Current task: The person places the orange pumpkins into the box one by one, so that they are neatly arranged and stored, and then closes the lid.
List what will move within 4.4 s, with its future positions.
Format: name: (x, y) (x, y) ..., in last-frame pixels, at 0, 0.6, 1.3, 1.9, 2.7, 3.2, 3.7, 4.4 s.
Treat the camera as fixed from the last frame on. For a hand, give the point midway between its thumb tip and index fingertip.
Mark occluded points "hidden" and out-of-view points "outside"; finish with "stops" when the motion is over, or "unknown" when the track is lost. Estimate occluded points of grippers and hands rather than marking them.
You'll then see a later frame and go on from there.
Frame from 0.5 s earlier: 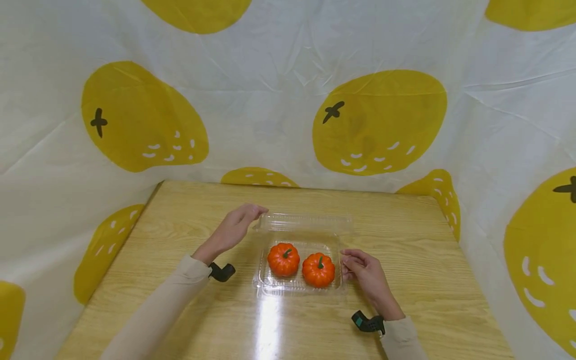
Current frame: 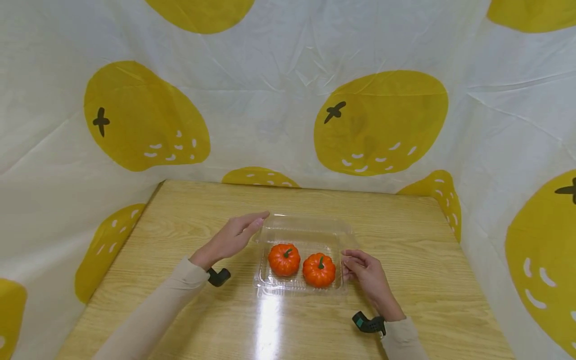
clear plastic clamshell box lid: (305, 230) (305, 241) (305, 251) (304, 255) stops
left hand: (271, 218) (275, 233) (275, 247) (276, 255) (275, 260) (257, 260) (263, 283) (265, 290)
right hand: (350, 258) (349, 257) (355, 257) (352, 275) (348, 292) (348, 293) (347, 296) (345, 298)

